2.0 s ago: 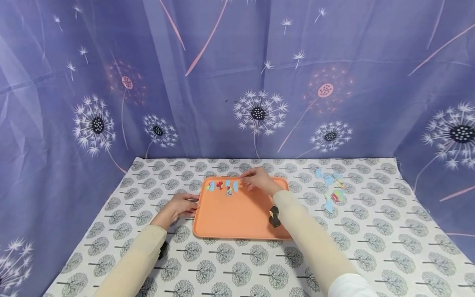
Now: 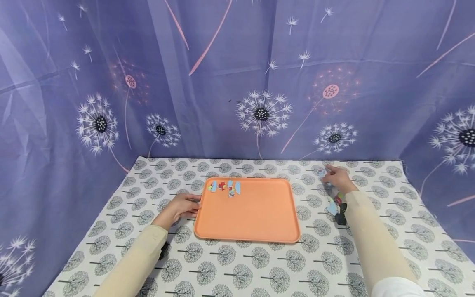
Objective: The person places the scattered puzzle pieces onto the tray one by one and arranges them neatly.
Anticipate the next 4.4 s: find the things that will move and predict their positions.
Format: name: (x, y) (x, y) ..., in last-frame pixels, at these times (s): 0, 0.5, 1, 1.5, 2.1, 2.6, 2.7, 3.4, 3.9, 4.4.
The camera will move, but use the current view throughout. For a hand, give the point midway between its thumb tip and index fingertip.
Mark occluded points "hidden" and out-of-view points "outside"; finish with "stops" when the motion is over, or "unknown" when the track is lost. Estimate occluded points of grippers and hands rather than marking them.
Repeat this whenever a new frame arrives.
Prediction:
light blue puzzle piece with patterned tip: (323, 174) (322, 172) (323, 172) (312, 169) (290, 168) (266, 171) (260, 172) (246, 185) stops
right hand: (327, 172) (325, 172) (328, 168) (319, 166) (297, 165) (272, 168) (267, 169) (250, 181) (249, 184) (249, 185)

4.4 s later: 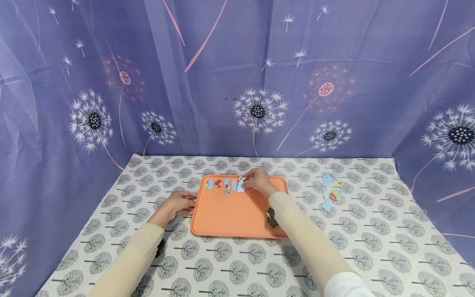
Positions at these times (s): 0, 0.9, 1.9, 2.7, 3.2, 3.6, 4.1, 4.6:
wide light blue puzzle piece: (327, 179) (327, 179) hidden (327, 178) (326, 179) (326, 178) (319, 174) (295, 166)
right hand: (245, 182) (263, 169) (322, 167) (331, 180) (330, 180) (330, 180) (324, 172) (301, 163)

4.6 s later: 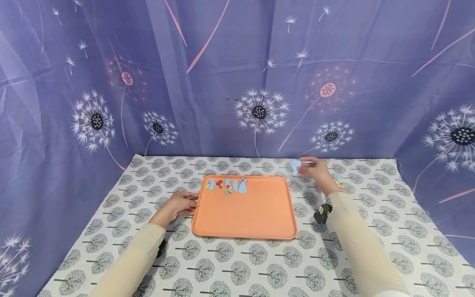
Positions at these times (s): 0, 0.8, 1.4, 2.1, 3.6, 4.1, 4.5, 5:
wide light blue puzzle piece: (296, 167) (263, 171) (254, 183) stops
right hand: (302, 164) (268, 169) (259, 180) (259, 183) (296, 171) (317, 178) (325, 189) (329, 199)

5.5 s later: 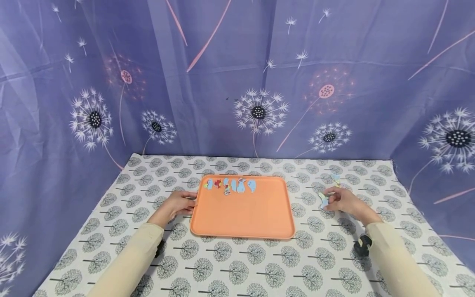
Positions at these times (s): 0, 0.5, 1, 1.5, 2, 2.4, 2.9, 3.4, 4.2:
curved blue and green puzzle piece: (324, 201) (323, 201) (311, 192) (296, 185) (281, 180) (266, 184) (261, 187) stops
right hand: (325, 201) (323, 197) (314, 188) (299, 181) (284, 177) (270, 181) (263, 183) (263, 185) (266, 181)

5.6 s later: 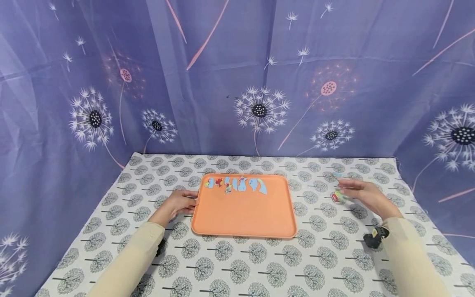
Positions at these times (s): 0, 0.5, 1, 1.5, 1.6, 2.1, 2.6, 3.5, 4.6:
green and red puzzle piece: (338, 196) (338, 196) (338, 196) (337, 196) (335, 192) (323, 180) (312, 181) (287, 184) (274, 186)
right hand: (342, 186) (344, 193) (342, 196) (344, 192) (342, 191) (332, 184) (318, 181) (293, 183) (279, 185)

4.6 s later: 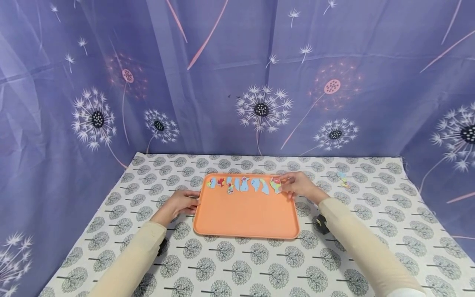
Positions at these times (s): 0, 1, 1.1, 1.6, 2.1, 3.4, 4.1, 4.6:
blue and yellow puzzle piece: (343, 179) (343, 179) (343, 179) (343, 179) (343, 179) (344, 179) (328, 174) (308, 171)
right hand: (281, 185) (295, 174) (300, 172) (330, 167) (349, 173) (351, 177) (335, 172) (315, 169)

